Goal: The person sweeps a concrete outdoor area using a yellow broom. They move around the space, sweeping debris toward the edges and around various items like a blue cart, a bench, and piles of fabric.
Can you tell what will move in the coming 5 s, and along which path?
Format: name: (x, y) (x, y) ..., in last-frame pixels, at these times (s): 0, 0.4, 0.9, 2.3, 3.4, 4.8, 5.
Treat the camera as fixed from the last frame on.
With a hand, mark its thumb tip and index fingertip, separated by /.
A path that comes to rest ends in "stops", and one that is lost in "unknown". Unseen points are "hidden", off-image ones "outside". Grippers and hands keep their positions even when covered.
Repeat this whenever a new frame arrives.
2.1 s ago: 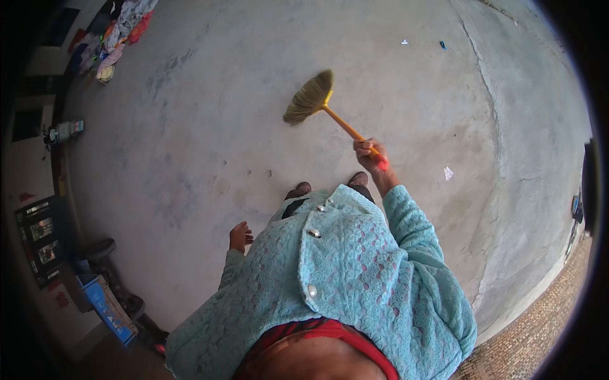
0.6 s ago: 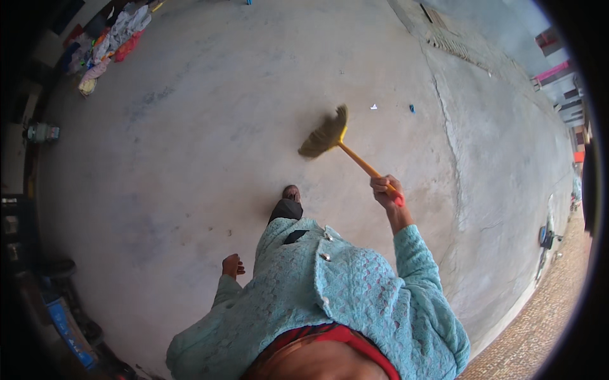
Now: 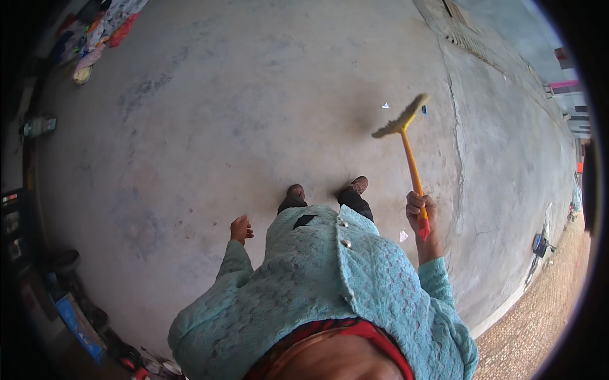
yellow broom: (406, 144) (363, 93) (430, 138) (468, 95) (473, 75) (420, 1) (440, 9)
left hand: (246, 218)/(247, 216) (252, 244)/(252, 248) (270, 218)/(268, 212) (318, 126)/(315, 127) (361, 76)/(356, 78) (357, 36)/(352, 36) (355, 54)/(353, 53)
right hand: (422, 198)/(419, 191) (400, 130)/(396, 128) (457, 172)/(455, 170) (476, 120)/(474, 116) (495, 103)/(493, 102) (438, 17)/(436, 17) (461, 28)/(459, 28)

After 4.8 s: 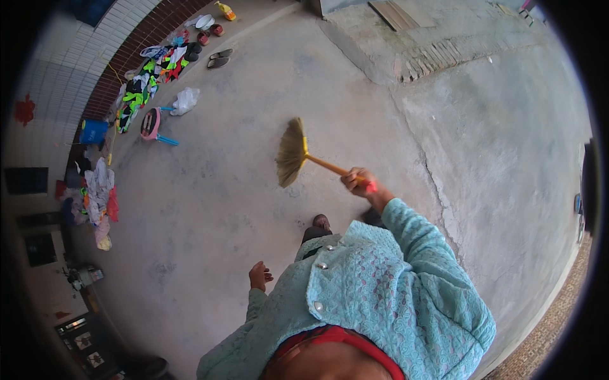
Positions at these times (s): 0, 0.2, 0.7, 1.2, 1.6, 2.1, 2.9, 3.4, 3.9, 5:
yellow broom: (315, 161) (353, 140) (466, 143) (421, 114) (376, 108) (475, 88) (454, 53) (484, 80) (490, 85) (519, 92)
left hand: (267, 269)/(265, 262) (279, 271)/(277, 266) (291, 230)/(289, 225) (303, 219)/(300, 212) (300, 231)/(295, 231) (320, 137)/(321, 138) (334, 143)/(329, 145) (350, 131)/(346, 132) (348, 121)/(344, 121) (381, 95)/(378, 97)
right hand: (351, 173)/(349, 174) (398, 156)/(395, 158) (480, 173)/(477, 172) (459, 187)/(446, 170) (406, 130)/(404, 132) (497, 112)/(494, 111) (478, 79)/(475, 78) (504, 126)/(502, 126) (502, 114)/(500, 112) (525, 120)/(521, 117)

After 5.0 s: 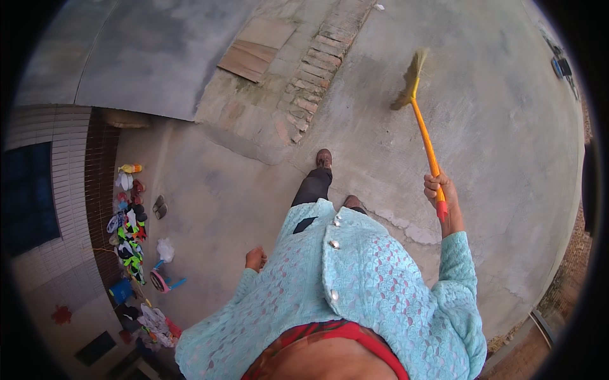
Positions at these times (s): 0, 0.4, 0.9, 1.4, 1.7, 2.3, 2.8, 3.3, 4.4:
yellow broom: (420, 119) (351, 86) (406, 70) (416, 119) (461, 119) (438, 188) (458, 99) (474, 202) (518, 167)
left hand: (262, 250)/(263, 246) (266, 194)/(268, 190) (259, 198)/(260, 195) (274, 159)/(275, 157) (275, 159)/(276, 157) (277, 153)/(278, 151) (261, 168)/(262, 165) (297, 134)/(298, 131) (335, 117)/(335, 117)
right hand: (434, 179)/(432, 163) (398, 117)/(393, 114) (419, 125)/(419, 109) (442, 166)/(435, 155) (450, 189)/(458, 176) (444, 197)/(443, 196) (471, 135)/(469, 134) (467, 228)/(466, 226) (505, 207)/(506, 202)

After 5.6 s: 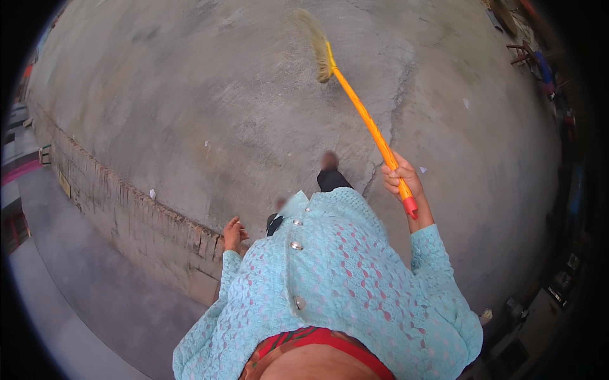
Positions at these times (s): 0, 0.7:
yellow broom: (352, 97) (426, 142)
left hand: (239, 224)/(238, 217) (238, 208)/(237, 202)
right hand: (394, 173)/(386, 151) (425, 151)/(426, 152)

